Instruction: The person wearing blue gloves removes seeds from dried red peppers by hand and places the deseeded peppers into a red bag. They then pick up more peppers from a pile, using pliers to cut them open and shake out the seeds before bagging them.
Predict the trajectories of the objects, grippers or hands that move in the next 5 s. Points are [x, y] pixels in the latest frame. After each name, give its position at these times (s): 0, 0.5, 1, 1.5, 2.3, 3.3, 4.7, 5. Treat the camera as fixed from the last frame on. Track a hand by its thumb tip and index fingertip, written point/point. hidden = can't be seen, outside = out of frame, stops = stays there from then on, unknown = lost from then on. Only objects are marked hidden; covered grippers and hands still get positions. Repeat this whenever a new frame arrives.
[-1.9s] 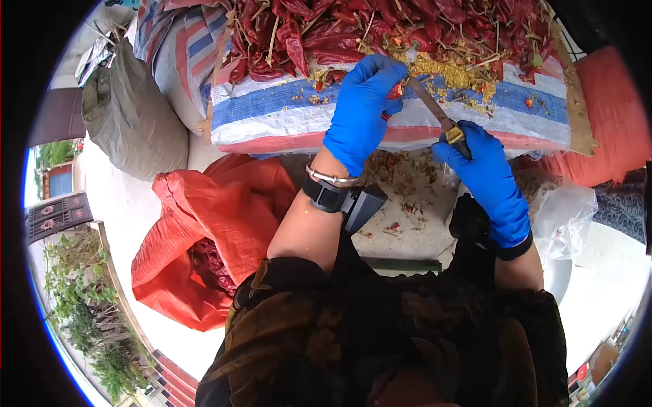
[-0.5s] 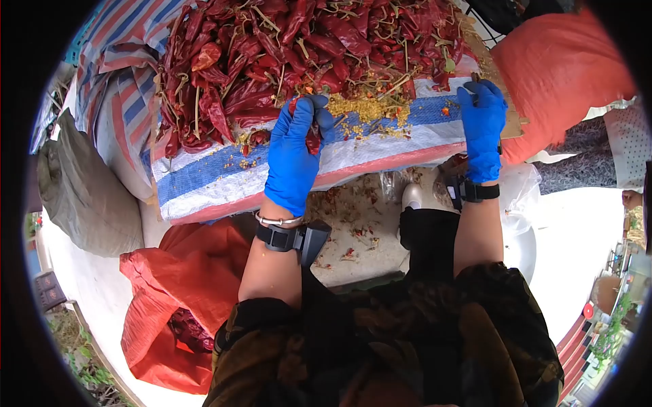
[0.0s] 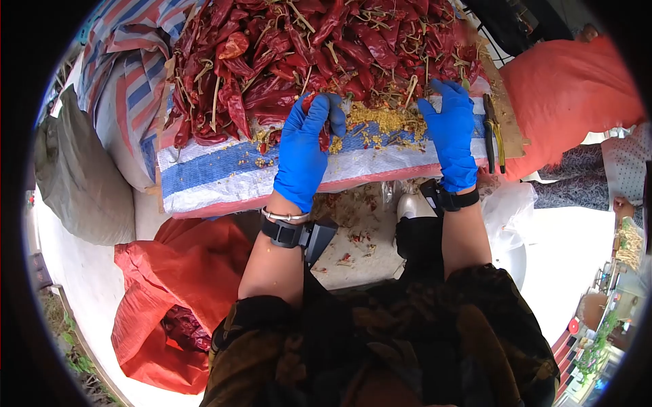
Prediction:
handful of dried red peppers: [317, 122] [313, 90] [321, 95] [360, 117] [362, 115] [357, 115] [303, 96] [337, 102]
left hand: [319, 100]/[335, 100] [325, 90]/[333, 86] [335, 96]/[340, 90] [378, 123]/[376, 88] [379, 122]/[369, 100] [357, 115]/[367, 105] [326, 91]/[319, 79] [368, 111]/[344, 83]
right hand: [425, 99]/[435, 84] [384, 77]/[392, 71] [395, 80]/[404, 57] [390, 132]/[393, 71] [385, 112]/[381, 101] [402, 99]/[384, 99] [378, 81]/[377, 70] [382, 87]/[381, 73]

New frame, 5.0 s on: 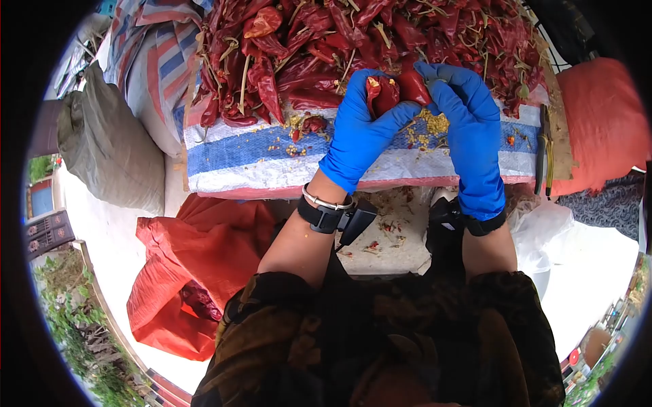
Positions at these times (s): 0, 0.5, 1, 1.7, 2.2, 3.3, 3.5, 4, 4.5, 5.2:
handful of dried red peppers: [381, 96] [394, 102] [384, 104] [358, 89] [340, 77] [383, 97] [385, 101] [385, 98] [364, 84] [366, 83]
dried red pepper: [412, 86] [421, 101] [416, 105] [373, 82] hidden hidden hidden hidden hidden hidden
dried red pepper: hidden hidden hidden hidden [407, 70] [399, 94] [399, 100] [397, 97] [362, 74] [364, 79]
left hand: [416, 112]/[392, 74] [420, 117]/[411, 90] [407, 112]/[399, 86] [380, 82]/[378, 89] [355, 78]/[357, 87] [411, 112]/[402, 90] [400, 112]/[397, 89] [407, 110]/[404, 89] [384, 85]/[387, 84] [394, 99]/[393, 82]
right hand: [436, 87]/[436, 69] [445, 93]/[426, 86] [452, 90]/[424, 81] [472, 83]/[465, 75] [406, 106]/[403, 84] [427, 97]/[425, 82] [427, 97]/[422, 89] [444, 88]/[438, 79] [450, 98]/[448, 71] [442, 87]/[446, 72]

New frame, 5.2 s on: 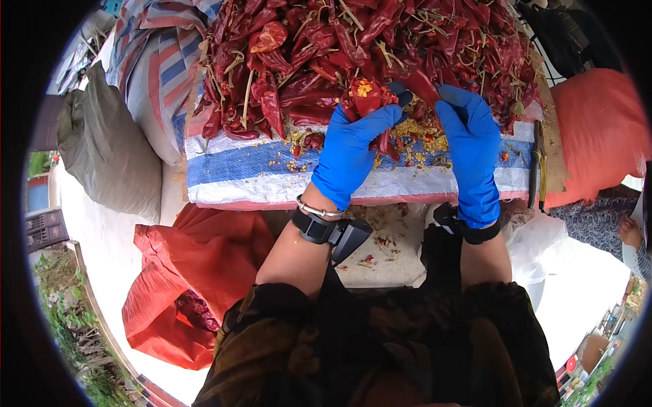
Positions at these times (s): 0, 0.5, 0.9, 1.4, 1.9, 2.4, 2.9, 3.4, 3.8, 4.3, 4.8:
handful of dried red peppers: [368, 103] [390, 121] [391, 119] [387, 120] [388, 130] [388, 130] [369, 113] [370, 108] [371, 106] [369, 107] [365, 105]
dried red pepper: [366, 99] [399, 119] [396, 116] [389, 116] [395, 131] [395, 131] [360, 109] [361, 103] [363, 102] [361, 103] [356, 101]
dark red dried pepper: [421, 86] [419, 121] [422, 120] [418, 123] [417, 128] [418, 125] [388, 107] [385, 103] [386, 101] [385, 101] [381, 97]
left hand: [395, 120]/[393, 103] [416, 140]/[407, 114] [417, 135]/[407, 112] [416, 133]/[412, 115] [413, 144]/[406, 116] [409, 142]/[401, 112] [395, 125]/[391, 111] [394, 122]/[391, 96] [392, 120]/[391, 98] stops
right hand: [440, 108]/[444, 93] [432, 115]/[435, 100] [440, 116]/[434, 109] [432, 112]/[427, 111] [439, 118]/[426, 121] [438, 116]/[430, 120] [429, 119]/[426, 109] [450, 106]/[445, 82] [426, 105]/[425, 80] [429, 98]/[425, 79] [427, 95]/[423, 81]

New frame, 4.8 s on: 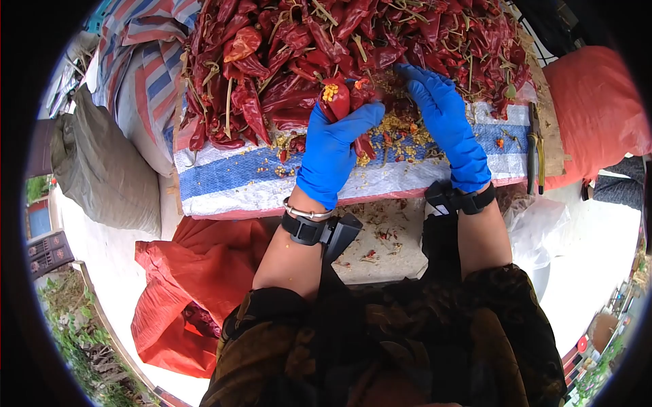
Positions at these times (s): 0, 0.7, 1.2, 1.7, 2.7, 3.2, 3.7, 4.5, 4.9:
handful of dried red peppers: [345, 103] [345, 103] [344, 107] [356, 105] [324, 101] [313, 106] [321, 130] [300, 358] [226, 395]
dried red pepper: [335, 100] [335, 101] [336, 104] [351, 104] [306, 101] [290, 105] [290, 123] hidden hidden
left hand: [372, 113]/[369, 92] [372, 113]/[369, 94] [375, 112]/[363, 87] [383, 115]/[360, 89] [352, 108]/[348, 82] [340, 104]/[334, 81] [336, 123]/[343, 113] [313, 366]/[326, 347] [223, 404]/[217, 389]
right hand: [412, 86]/[407, 71] [401, 92]/[401, 65] [431, 85]/[432, 78] [428, 82]/[423, 60] [426, 96]/[415, 65] [391, 139]/[373, 121] [409, 160]/[395, 145] [489, 302]/[482, 300] [460, 308]/[451, 300]

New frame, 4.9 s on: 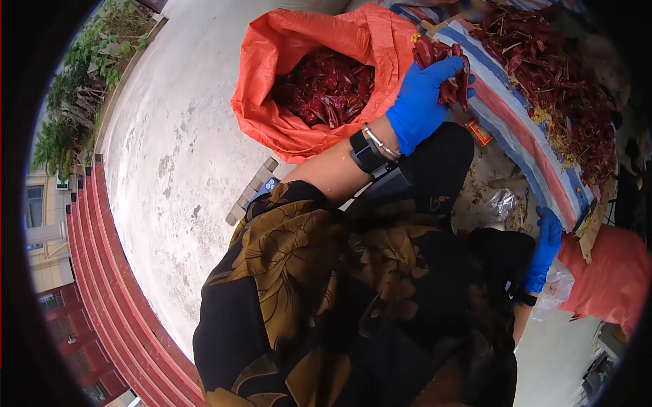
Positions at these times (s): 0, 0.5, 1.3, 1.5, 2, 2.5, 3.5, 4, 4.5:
handful of dried red peppers: [443, 69] [301, 79] hidden hidden hidden hidden hidden hidden hidden
left hand: [456, 62]/[461, 59] [292, 67]/[299, 64] [317, 124]/[304, 108] [317, 123]/[310, 119] [325, 87]/[306, 78] [309, 78]/[295, 73] [333, 99]/[322, 83] [303, 107]/[298, 97] [373, 112]/[377, 88]
right hand: [545, 221]/[542, 212] [534, 206]/[530, 197] [522, 197]/[517, 193] [521, 198]/[516, 194] [524, 202]/[519, 198] unknown

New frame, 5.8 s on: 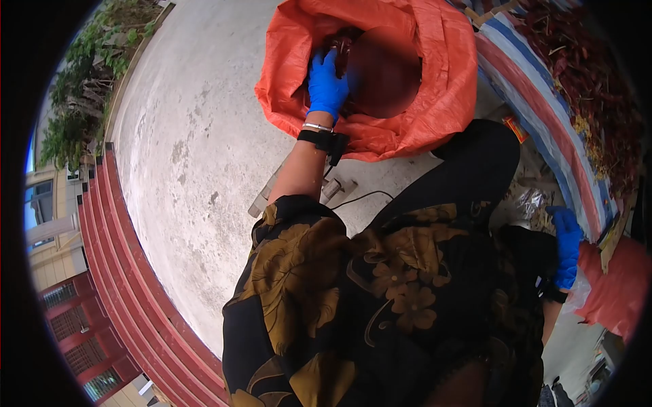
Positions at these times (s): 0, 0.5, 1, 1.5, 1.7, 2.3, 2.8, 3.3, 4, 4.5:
open red woven bag: [367, 75] [367, 75] [367, 75] [367, 75] [367, 75] [367, 75] [366, 71] [364, 62] [373, 83] [369, 88]
left hand: [354, 72]/[336, 49] [398, 90]/[401, 72] [454, 41]/[443, 8] [434, 47]/[429, 30] [420, 71]/[420, 58] [352, 58]/[343, 44] [378, 154]/[373, 115] [368, 81]/[355, 65] [389, 92]/[387, 90] [397, 155]/[399, 149]

